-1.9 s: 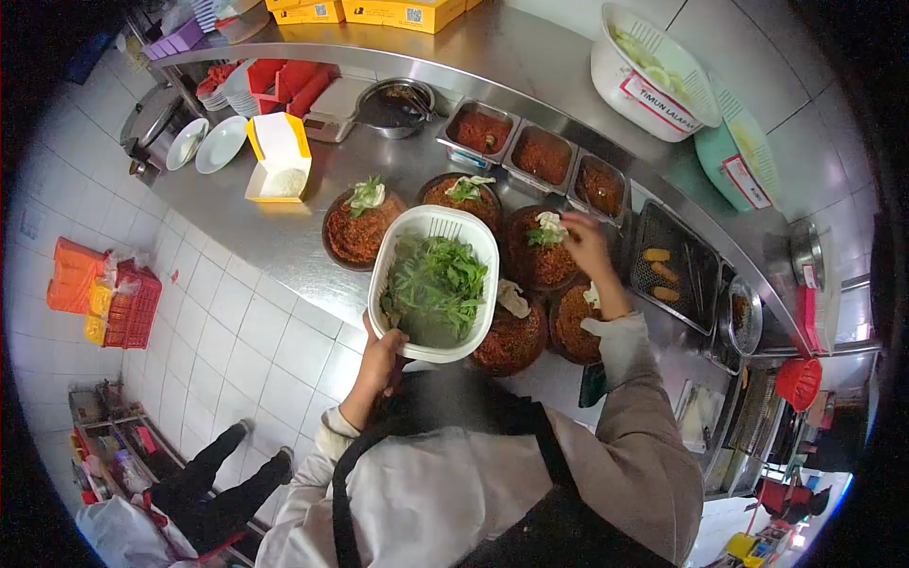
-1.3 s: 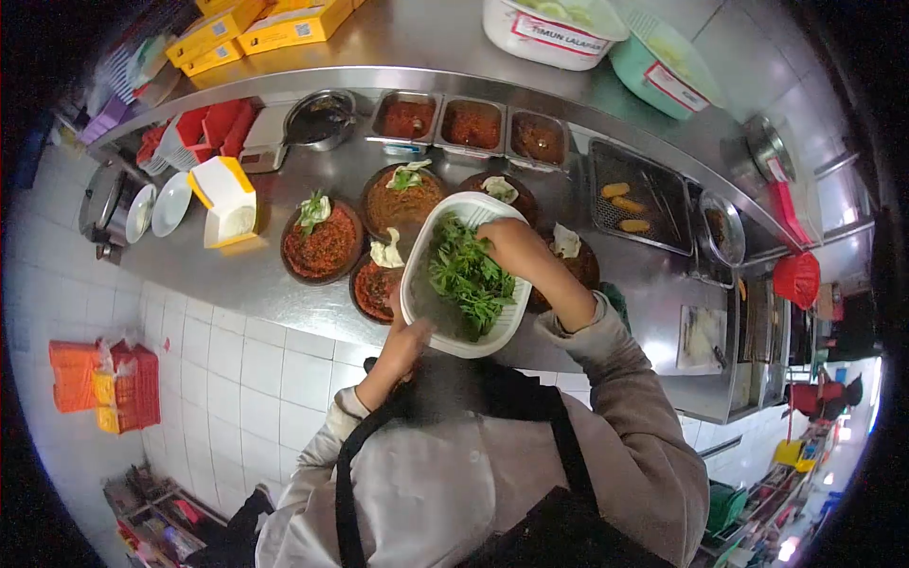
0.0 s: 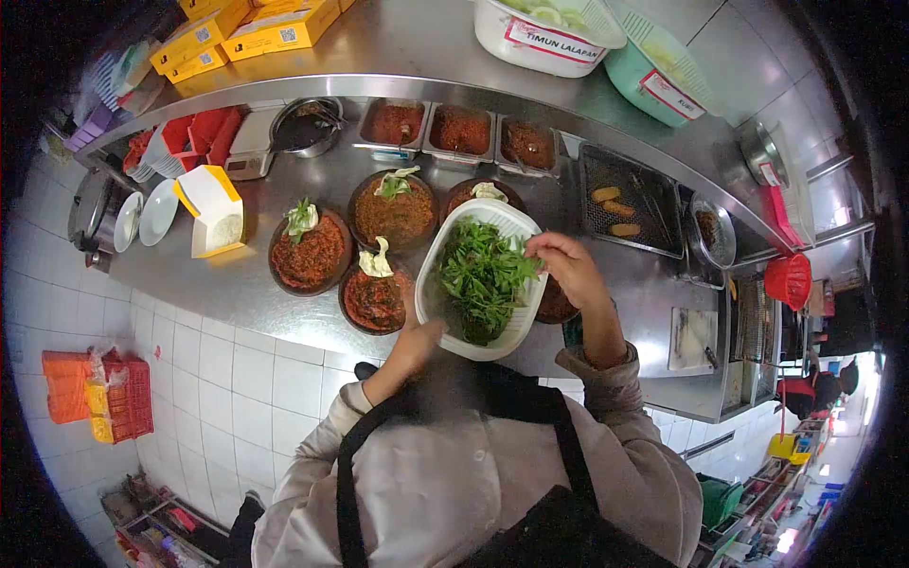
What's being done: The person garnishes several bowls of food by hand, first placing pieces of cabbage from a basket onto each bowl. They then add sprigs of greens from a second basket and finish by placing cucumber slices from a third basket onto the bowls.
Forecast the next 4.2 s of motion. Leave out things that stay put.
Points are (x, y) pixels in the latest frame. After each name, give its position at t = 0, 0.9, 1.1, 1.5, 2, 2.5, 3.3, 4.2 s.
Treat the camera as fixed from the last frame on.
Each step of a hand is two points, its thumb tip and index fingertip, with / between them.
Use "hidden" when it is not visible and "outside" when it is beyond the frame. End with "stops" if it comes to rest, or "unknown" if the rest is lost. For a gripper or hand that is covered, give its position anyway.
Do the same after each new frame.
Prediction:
white basket of leafy greens: (481, 280) (468, 279) (472, 280) (478, 283) (461, 279) (456, 284) (406, 283) (333, 280)
sprig of greens: hidden hidden hidden (525, 264) (556, 257) hidden hidden (545, 261)
sprig of greens: hidden hidden hidden hidden hidden hidden (459, 267) (437, 290)
left hand: (442, 323)/(421, 281) (428, 326)/(404, 295) (434, 324)/(402, 292) (436, 327)/(410, 288) (427, 325)/(396, 292) (422, 333)/(397, 297) (366, 330)/(346, 294) (306, 337)/(291, 305)
right hand: (537, 252)/(529, 244) (537, 254)/(535, 237) (511, 267)/(509, 243) (534, 257)/(534, 253) (564, 258)/(561, 253) (529, 261)/(526, 253) (481, 276)/(475, 267) (449, 293)/(443, 287)

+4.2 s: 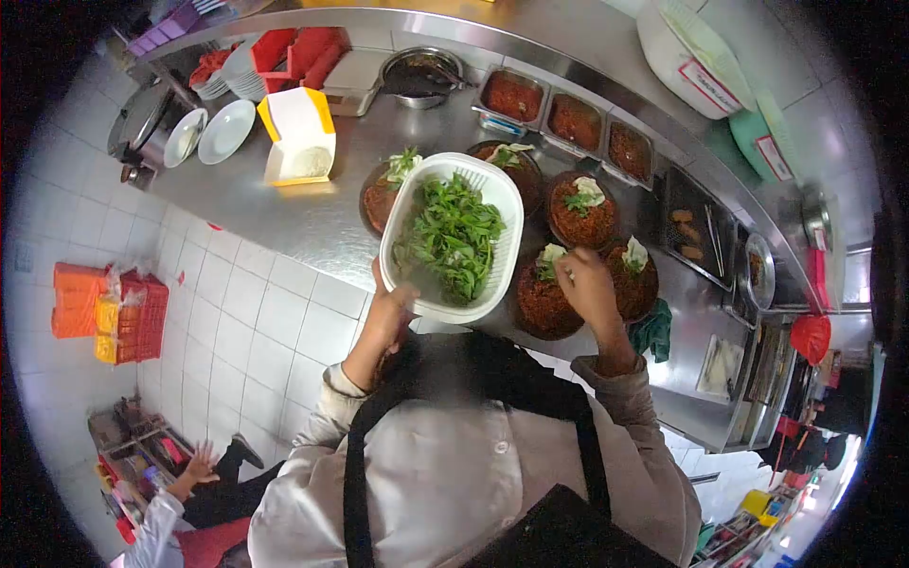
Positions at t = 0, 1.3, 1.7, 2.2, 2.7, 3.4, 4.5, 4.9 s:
white basket of leafy greens: (452, 237) (362, 261) (358, 262) (360, 255) (353, 255) (334, 255) outside outside
sprig of greens: hidden hidden hidden (367, 238) (382, 217) (466, 244) stops
left hand: (413, 291)/(394, 253) (320, 318)/(304, 275) (320, 319)/(306, 276) (320, 312)/(302, 268) (314, 312)/(302, 271) (303, 313)/(290, 276) outside (568, 49)/(558, 47)
right hand: (560, 274)/(555, 268) (383, 250)/(382, 227) (374, 255)/(367, 240) (367, 237)/(373, 226) (396, 195)/(392, 195) (480, 239)/(477, 227) (781, 257)/(792, 241) (712, 114)/(730, 97)

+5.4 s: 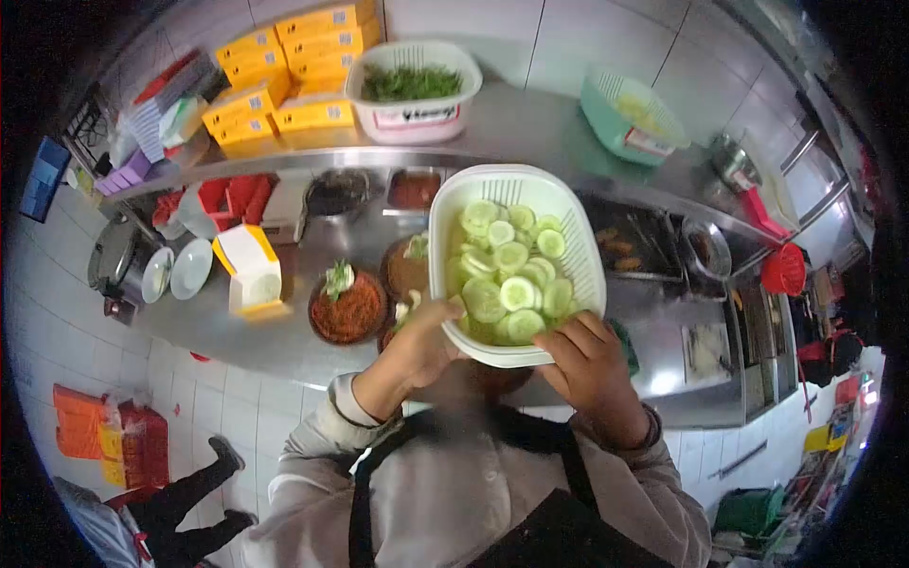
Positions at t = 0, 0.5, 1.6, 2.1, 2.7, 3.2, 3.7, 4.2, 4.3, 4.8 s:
white basket of cucumber slices: (517, 264) (382, 359) (312, 381) (306, 386) (334, 373) (376, 337) (393, 327) stops
pair of cucumber slices: hidden hidden hidden hidden hidden (383, 343) (406, 337) (385, 332) (387, 334) (444, 256)
left hand: (461, 301)/(478, 282) (338, 401)/(344, 366) (297, 428)/(294, 406) (297, 436)/(291, 416) (306, 420)/(306, 393) (337, 381)/(340, 356) (358, 369)/(354, 343) (374, 371)/(360, 342) (375, 373)/(362, 343) (368, 368)/(362, 342)
right hand: (545, 360)/(546, 336) (360, 388)/(351, 370) (338, 290)/(333, 281) (345, 285)/(338, 279) (347, 391)/(323, 376) (387, 338)/(361, 315) (405, 333)/(397, 326) (392, 340)/(381, 326) (396, 341)/(385, 323) (436, 251)/(437, 246)

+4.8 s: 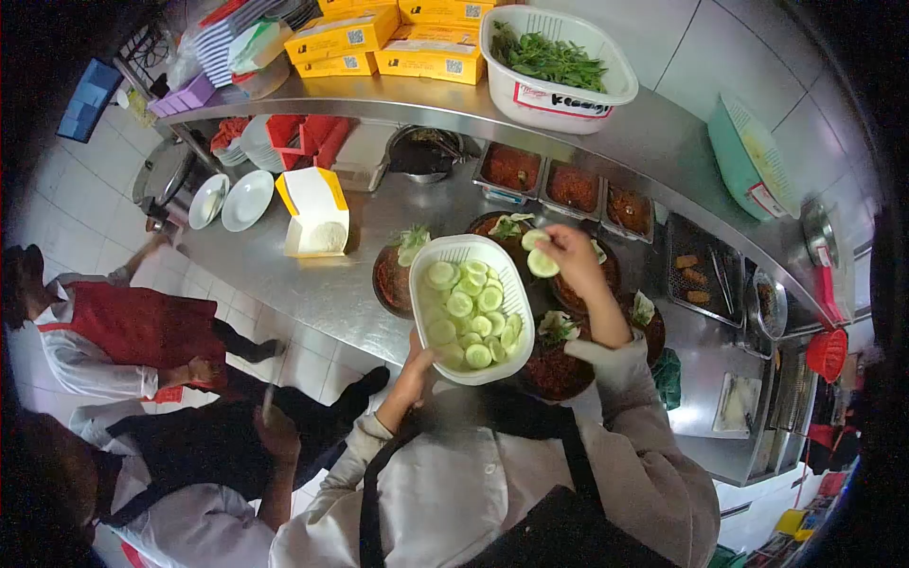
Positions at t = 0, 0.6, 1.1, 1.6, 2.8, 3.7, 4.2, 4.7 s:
white basket of cucumber slices: (472, 310) (442, 311) (449, 308) (474, 339) (503, 317) (493, 334) (536, 338) (546, 341)
pair of cucumber slices: (540, 253) (502, 238) stops
left hand: (436, 353)/(431, 320) (412, 362)/(407, 338) (414, 358)/(405, 325) (429, 371)/(434, 335) (471, 364)/(466, 335) (470, 388)/(457, 359) (503, 386)/(487, 344) (509, 380)/(500, 337)
right hand: (533, 246)/(534, 240) (506, 235)/(498, 220) (468, 269)/(463, 260) (498, 316)/(496, 307) (590, 265)/(594, 260) (596, 255)/(595, 249) (530, 333)/(531, 310) (550, 331)/(547, 313)

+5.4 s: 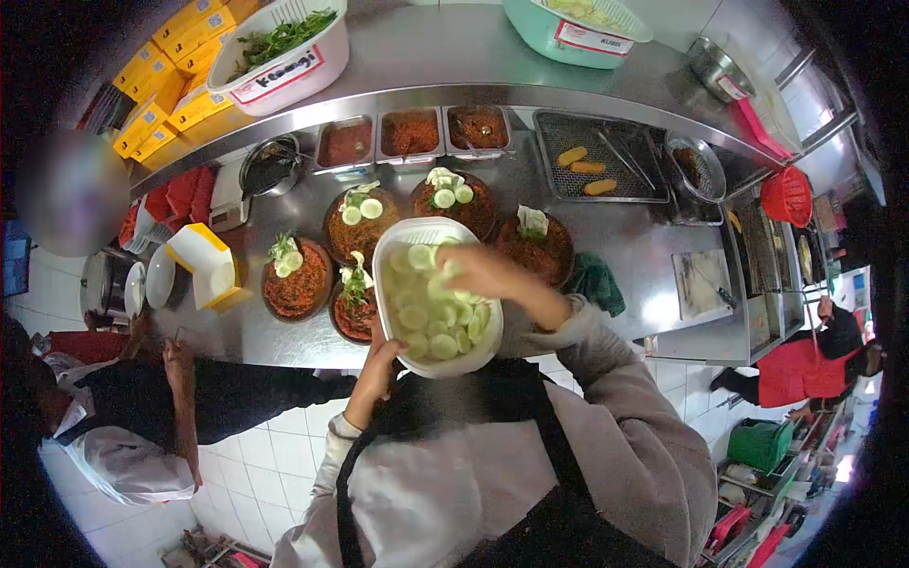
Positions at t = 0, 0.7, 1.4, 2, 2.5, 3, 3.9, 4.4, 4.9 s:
white basket of cucumber slices: (438, 297) (397, 292) (354, 336) (291, 385) (289, 376) (307, 358) (288, 385) (276, 397) (272, 381)
pair of cucumber slices: (446, 273) (532, 233) stops
pair of cucumber slices: hidden hidden hidden (325, 373) (287, 348) (434, 283) (443, 286) stops
left hand: (399, 347)/(391, 310) (375, 348)/(364, 318) (334, 392)/(319, 350) (279, 427)/(266, 390) (277, 429)/(273, 400) (290, 412)/(286, 381) (285, 430)/(267, 401) (272, 439)/(260, 410) (260, 423)/(254, 390)
right hand: (449, 286)/(447, 271) (541, 233)/(538, 217) (375, 326)/(372, 321) (331, 377)/(330, 374) (290, 360)/(283, 349) (438, 292)/(435, 279) (315, 385)/(297, 378) (313, 398)/(305, 385) (296, 389)/(290, 386)

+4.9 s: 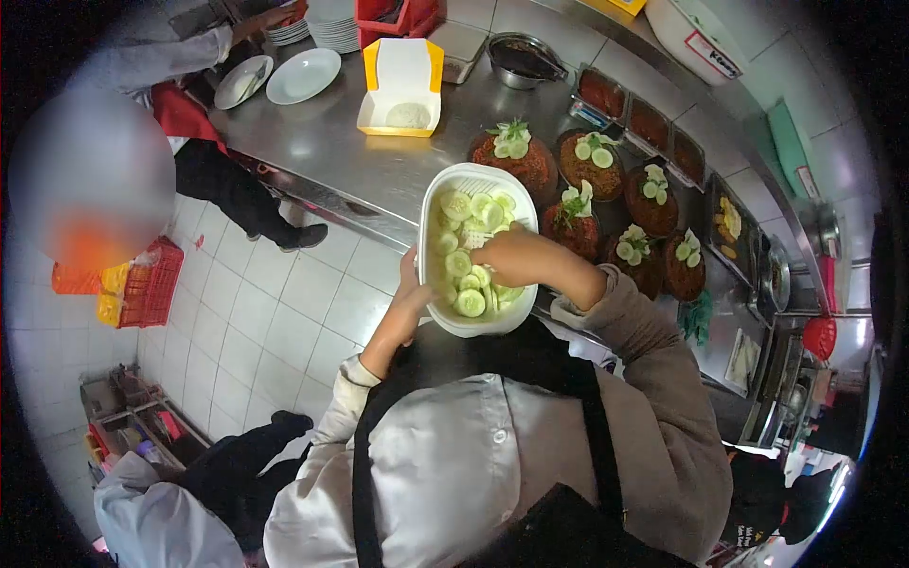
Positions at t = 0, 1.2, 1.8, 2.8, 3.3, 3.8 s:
white basket of cucumber slices: (479, 248) (465, 250) (463, 254) (477, 241) (583, 216) (790, 144)
pair of cucumber slices: hidden (463, 212) (488, 210) (568, 207) hidden hidden
left hand: (433, 290)/(421, 248) (421, 301)/(407, 251) (420, 299)/(411, 257) (448, 287)/(428, 256) (519, 233)/(526, 228) (782, 124)/(771, 135)
right hand: (497, 271)/(487, 264) (471, 221)/(459, 194) (499, 216)/(502, 198) (583, 211)/(578, 203) (704, 283)/(695, 238) (793, 289)/(790, 275)

